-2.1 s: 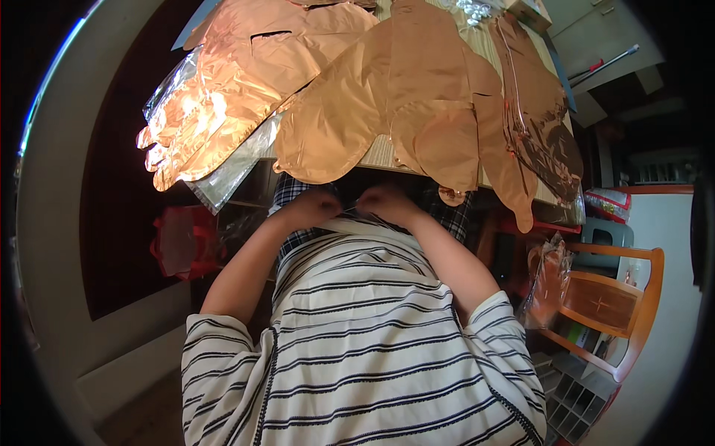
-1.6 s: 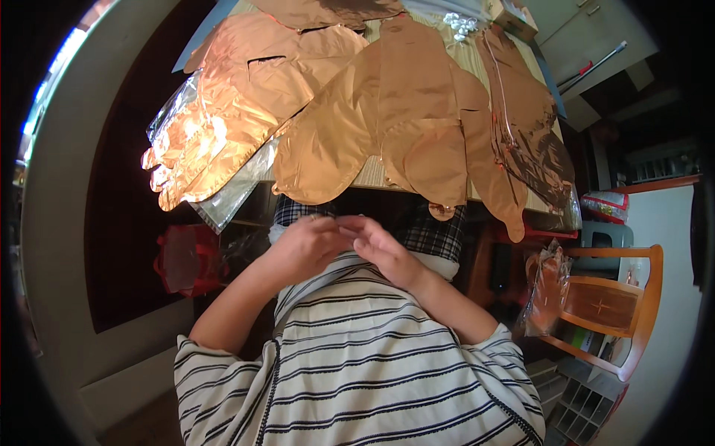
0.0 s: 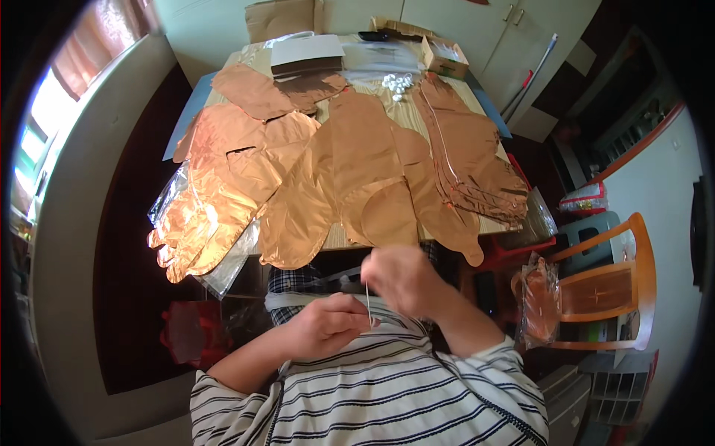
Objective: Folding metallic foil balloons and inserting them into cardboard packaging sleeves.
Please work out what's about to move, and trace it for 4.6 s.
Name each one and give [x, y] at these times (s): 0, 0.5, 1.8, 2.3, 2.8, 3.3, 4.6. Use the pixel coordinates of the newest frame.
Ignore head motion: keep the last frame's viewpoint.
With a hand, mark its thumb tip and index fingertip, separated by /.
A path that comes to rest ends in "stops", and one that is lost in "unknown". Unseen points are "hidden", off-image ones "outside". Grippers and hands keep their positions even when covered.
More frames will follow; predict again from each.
white ribbon: [370, 312] [369, 301] [360, 281] [341, 261] [343, 271] [347, 292] hidden
left hand: [346, 306]/[358, 299] [346, 303]/[359, 298] [344, 290]/[355, 284] [342, 284]/[353, 276] [347, 297]/[358, 291] [351, 301]/[363, 296] [355, 292]/[359, 290]
right hand: [357, 300]/[362, 294] [360, 297]/[367, 295] [375, 311]/[379, 311] [368, 320]/[372, 319] [361, 319]/[368, 320] [366, 303]/[371, 304] [357, 285]/[367, 287]

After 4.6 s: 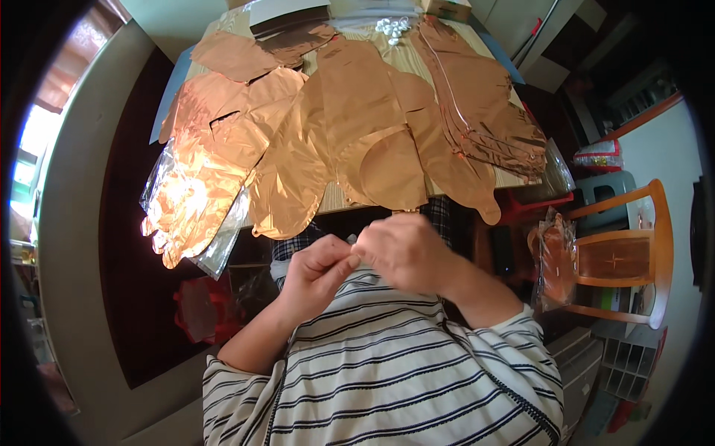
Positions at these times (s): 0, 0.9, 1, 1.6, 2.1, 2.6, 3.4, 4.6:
white ribbon: hidden [363, 249] [368, 250] [379, 260] [386, 219] [397, 63] hidden hidden
left hand: [354, 262]/[359, 260] [360, 275]/[367, 250] [366, 276]/[369, 255] [380, 272]/[378, 272] [382, 224]/[389, 223] [343, 156]/[344, 129] [330, 156]/[329, 120] [340, 134]/[336, 112]
right hand: [354, 257]/[366, 256] [367, 264]/[386, 262] [372, 263]/[393, 257] [388, 272]/[379, 252] [396, 223]/[399, 206] [399, 59]/[402, 59] [415, 117]/[415, 104] [399, 193]/[395, 161]

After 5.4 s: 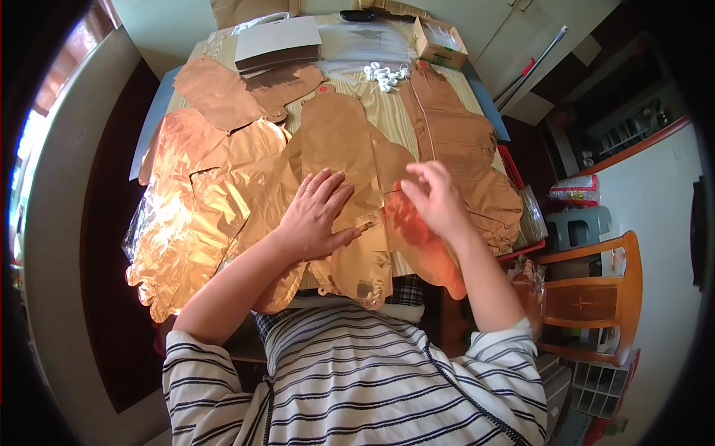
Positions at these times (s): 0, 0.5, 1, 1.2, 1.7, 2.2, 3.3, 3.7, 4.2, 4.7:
left hand: [354, 232]/[349, 184] [356, 233]/[351, 186] [356, 232]/[352, 184] [357, 231]/[350, 178] [380, 228]/[377, 167] [370, 235]/[369, 179] [348, 232]/[357, 180] [335, 225]/[357, 182] [376, 172]/[383, 146] [375, 157]/[377, 136]
right hand: [403, 187]/[409, 173] [385, 153]/[386, 149] [373, 177]/[371, 153] [374, 179]/[370, 154] [385, 179]/[378, 155] [395, 174]/[391, 150] [402, 203]/[402, 183] [370, 206]/[382, 168] [365, 212]/[381, 169] [368, 252]/[377, 204]

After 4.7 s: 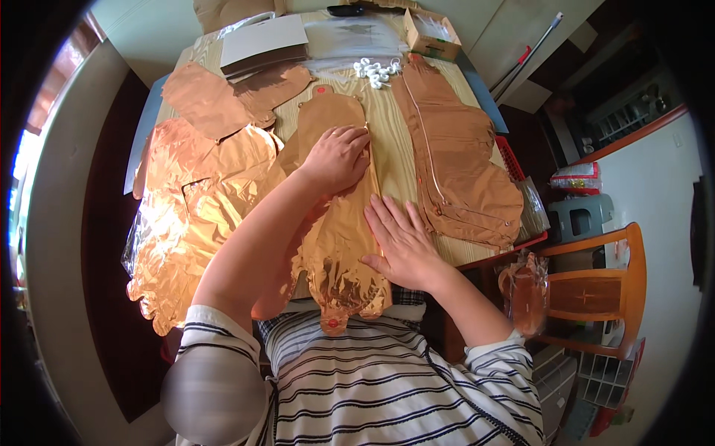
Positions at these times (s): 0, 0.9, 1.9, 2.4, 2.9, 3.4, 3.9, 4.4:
bunch of copper foil letter balloons: [341, 206] [329, 211] [343, 210] [341, 205] [342, 201] [342, 199] [340, 191] [337, 185]
left hand: [367, 157]/[368, 135] [261, 307]/[275, 311] [315, 231]/[315, 197] [320, 232]/[321, 200] [306, 179]/[308, 164] [304, 161]/[304, 150] [303, 161]/[304, 149] [249, 59]/[243, 41]
right hand: [364, 256]/[371, 206] [369, 255]/[370, 204] [385, 246]/[370, 205] [361, 215]/[356, 199] [326, 261]/[319, 241] [314, 257]/[307, 225] [327, 255]/[316, 229] [332, 241]/[317, 211]

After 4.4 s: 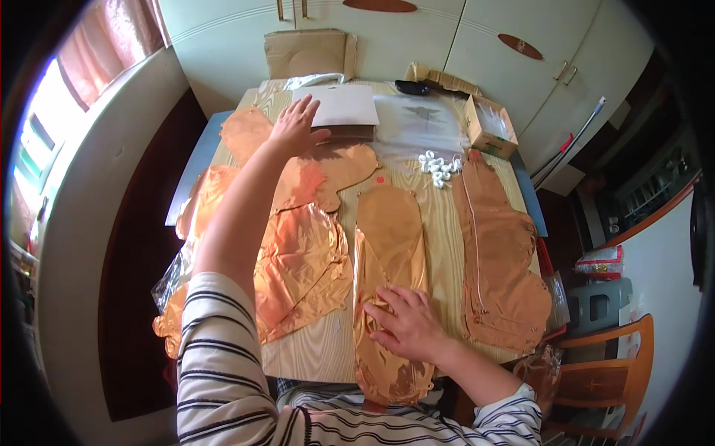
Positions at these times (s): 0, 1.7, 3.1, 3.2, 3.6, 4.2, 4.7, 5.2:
bunch of copper foil letter balloons: [391, 284] [392, 349] [394, 383] [402, 350] [398, 336] [387, 341] [425, 318] [399, 341]
FALL printed cardboard card: [337, 105] [390, 272] [392, 315] [389, 312] [389, 324] [383, 332] [429, 314] [396, 333]
left hand: [321, 127]/[318, 105] [365, 384]/[369, 360] [354, 373]/[359, 369] [357, 368]/[355, 368] [352, 375]/[348, 380] [353, 388]/[364, 384] [397, 406]/[414, 388] [356, 389]/[377, 378]
right hand: [375, 334]/[368, 306] [404, 340]/[404, 328] [431, 373]/[438, 369] [429, 366]/[442, 362] [411, 386]/[424, 375] [405, 381]/[403, 368] [446, 370]/[434, 361] [423, 396]/[433, 391]

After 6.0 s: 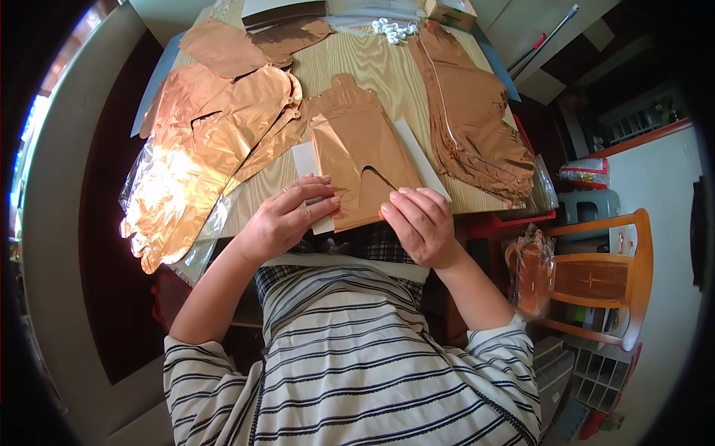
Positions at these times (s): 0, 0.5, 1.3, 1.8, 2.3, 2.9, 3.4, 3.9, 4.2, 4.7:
FALL printed cardboard card: [366, 173] [357, 174] [355, 169] [369, 162] [368, 157] [363, 166] [363, 166] [363, 166] [358, 191] [407, 167]
left hand: [310, 211]/[337, 201] [327, 241]/[340, 226] [324, 235]/[332, 218] [319, 223]/[331, 202] [302, 226]/[329, 203] [343, 140]/[348, 103] [373, 235]/[367, 177] [355, 237]/[364, 185] [342, 234]/[357, 202] [342, 222]/[348, 185]
right hand: [386, 216]/[385, 202] [382, 227]/[375, 211] [395, 213]/[392, 201] [404, 209]/[404, 195] [361, 239]/[343, 207] [360, 243]/[330, 212] [392, 252]/[395, 215] [415, 240]/[423, 218] [415, 219]/[411, 230] [447, 194]/[441, 197]

